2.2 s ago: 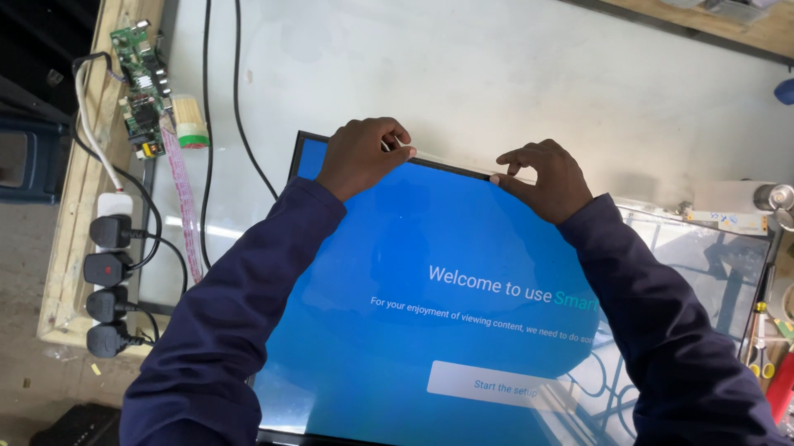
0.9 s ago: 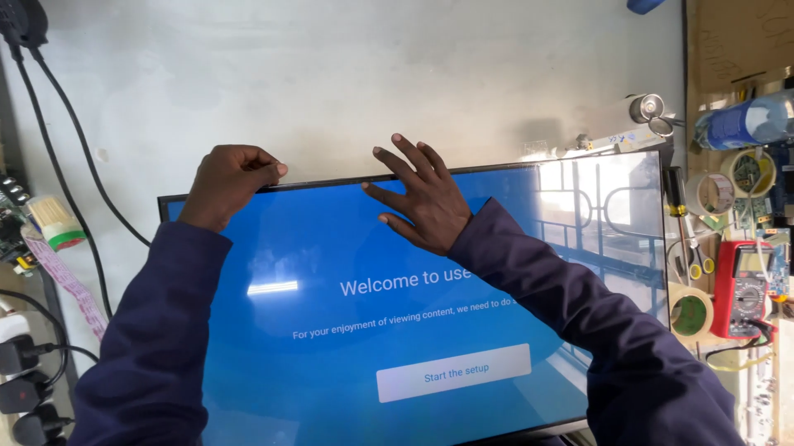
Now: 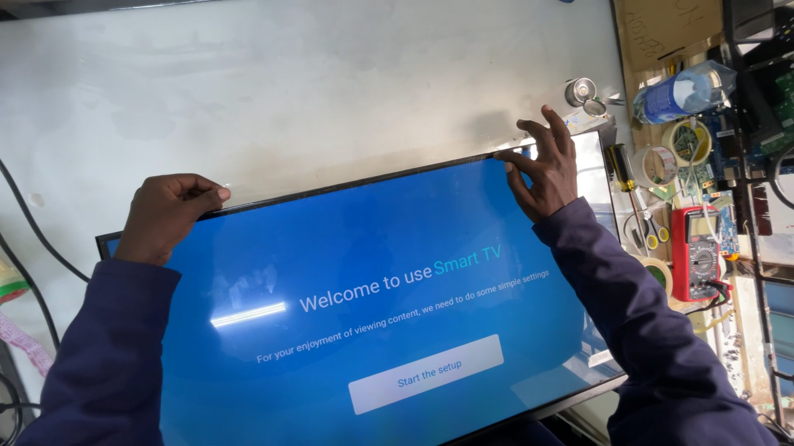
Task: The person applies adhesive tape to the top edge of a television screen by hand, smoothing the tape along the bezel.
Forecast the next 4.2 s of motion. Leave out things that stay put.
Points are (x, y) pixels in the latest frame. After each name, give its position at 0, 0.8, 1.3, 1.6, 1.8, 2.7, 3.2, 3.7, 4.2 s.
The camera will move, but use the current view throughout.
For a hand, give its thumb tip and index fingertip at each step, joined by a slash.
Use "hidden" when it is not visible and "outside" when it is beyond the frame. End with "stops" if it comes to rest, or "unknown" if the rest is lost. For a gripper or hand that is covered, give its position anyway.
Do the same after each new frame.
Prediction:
strip of clear tape: (354, 181) (335, 184) (311, 194) (317, 194) (308, 194) (343, 180) (365, 173) (370, 170) (373, 174)
left hand: (229, 192)/(228, 195) (222, 193)/(226, 192) (222, 195)/(227, 195) (222, 197)/(227, 196) (224, 196)/(227, 190) (222, 190)/(229, 189) (232, 188)/(231, 188) (235, 186)/(234, 190) (269, 171)/(273, 186)
right hand: (510, 164)/(499, 161) (438, 178)/(433, 173) (311, 206)/(311, 202) (245, 219)/(248, 214) (214, 221)/(218, 217) (388, 199)/(371, 184) (501, 171)/(486, 157) (511, 152)/(505, 140) (461, 151)/(462, 146)

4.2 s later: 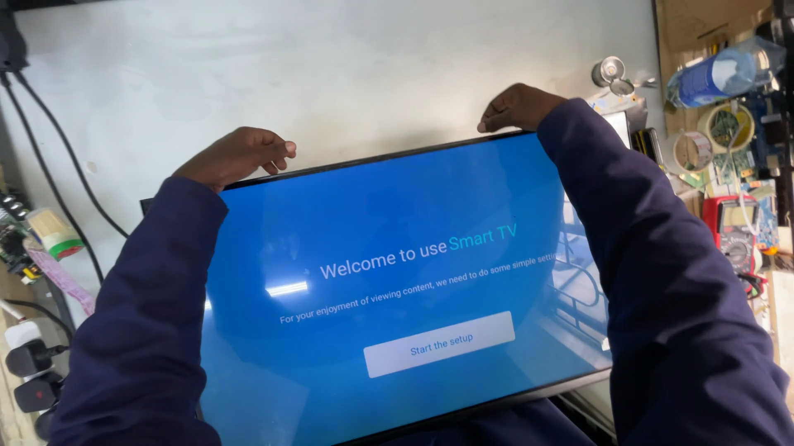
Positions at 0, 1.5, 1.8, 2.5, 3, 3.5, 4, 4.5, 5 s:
strip of clear tape: (390, 151) (402, 147) (407, 147) (374, 155) (374, 155) (378, 157) (378, 157) (382, 156) (383, 153)
left hand: (289, 146)/(293, 161) (298, 160)/(298, 169) (292, 163)/(291, 170) (294, 165)/(294, 174) (293, 174)/(297, 183) (300, 173)/(299, 184) (293, 183)/(300, 193) (303, 178)/(298, 191) (302, 181)/(297, 192)
right hand: (480, 129)/(481, 124) (530, 242)/(516, 230) (534, 224)/(537, 230) (455, 132)/(457, 141) (451, 135)/(454, 141) (458, 139)/(468, 143) (452, 147)/(471, 156) (466, 142)/(471, 151) (474, 120)/(476, 125)

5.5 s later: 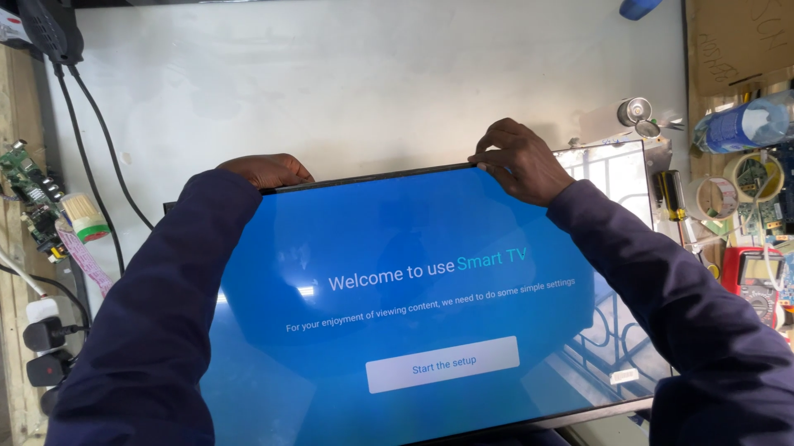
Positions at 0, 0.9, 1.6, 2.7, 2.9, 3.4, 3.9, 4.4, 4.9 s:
strip of clear tape: (397, 173) (398, 172) (419, 164) (405, 166) (408, 165) (404, 166) (402, 168) (396, 162) (414, 166)
left hand: (320, 187)/(316, 200) (274, 197)/(275, 203) (355, 172)/(360, 168) (368, 164)/(371, 169) (349, 165)/(354, 172) (303, 170)/(297, 192) (280, 170)/(253, 205) (256, 160)/(221, 199) (406, 167)/(407, 168)
right hand: (478, 163)/(475, 164) (509, 158)/(510, 165) (516, 155)/(513, 157) (456, 154)/(454, 158) (473, 149)/(471, 157) (497, 145)/(510, 167) (502, 147)/(526, 172) (512, 142)/(535, 164) (431, 160)/(453, 176)

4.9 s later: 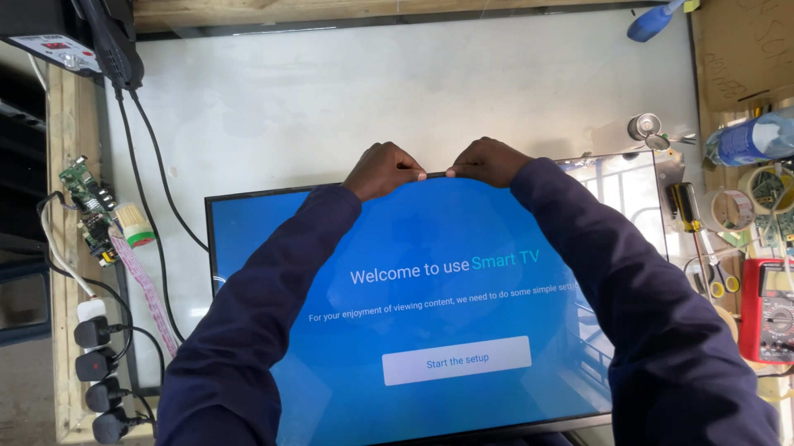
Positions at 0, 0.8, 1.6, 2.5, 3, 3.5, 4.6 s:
roll of clear packing tape with green core: (726, 322) (726, 322) (726, 322) (726, 322) (726, 322) (717, 336) outside
left hand: (424, 174)/(425, 176) (312, 177)/(310, 182) (355, 165)/(356, 160) (237, 188)/(244, 180) (193, 296)/(204, 295) unknown
right hand: (448, 169)/(468, 184) (517, 164)/(522, 173) (542, 159)/(544, 161) outside outside (694, 358)/(708, 350) outside

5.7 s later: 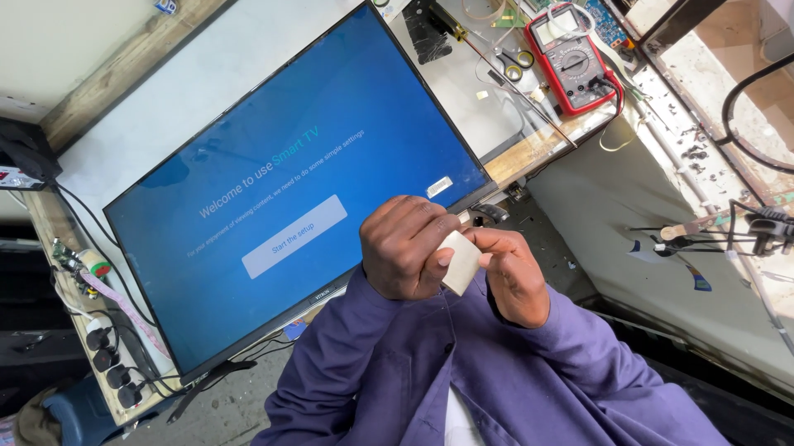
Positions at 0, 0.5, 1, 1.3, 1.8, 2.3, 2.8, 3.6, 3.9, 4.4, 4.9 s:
roll of clear packing tape with green core: (457, 261) (453, 261) (454, 261) (453, 260) (451, 233) (463, 217) (464, 221) (484, 226) (479, 235) (459, 247) (419, 329)
left hand: (451, 262)/(462, 227) (429, 248)/(458, 226) (426, 244)/(457, 225) (427, 250)/(454, 228) (424, 226)/(432, 198) (451, 238)/(452, 242) (390, 241)/(409, 255) (432, 289)/(424, 310) (439, 291)/(446, 282) (410, 294)/(420, 297) (382, 318)/(403, 305)
right hand: (484, 268)/(457, 265) (480, 267)/(444, 261) (482, 273)/(442, 256) (480, 268)/(439, 254) (454, 270)/(448, 236) (450, 261)/(457, 230) (464, 260)/(467, 226) (505, 263)/(497, 225) (502, 265)/(492, 230) (486, 273)/(472, 235) (438, 316)/(441, 323)

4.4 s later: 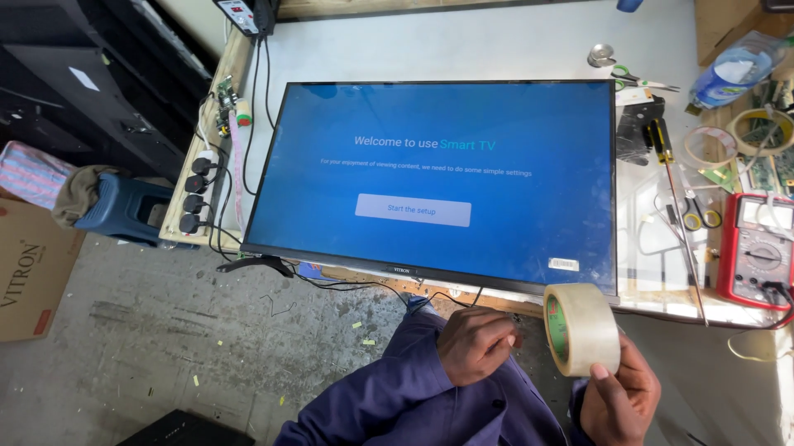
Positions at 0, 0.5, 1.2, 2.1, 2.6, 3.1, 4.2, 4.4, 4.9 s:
roll of clear packing tape with green core: (581, 330) (513, 370) (512, 374) (517, 369) (525, 367) (529, 365) (526, 364) (526, 364) (532, 326)
left hand: (512, 334)/(513, 343) (513, 341)/(518, 341) (510, 347)/(511, 347) (519, 346)/(524, 341) (529, 344)/(532, 340) (535, 342)/(537, 339) (532, 342)/(535, 337) (533, 340)/(534, 337) (525, 297)/(544, 288)
right hand: (596, 369)/(597, 328) (532, 372)/(521, 377) (533, 373)/(521, 379) (532, 372)/(517, 372) (537, 374)/(520, 376) (543, 370)/(516, 373) (540, 371)/(523, 377) (535, 379)/(525, 378) (526, 365)/(527, 328)

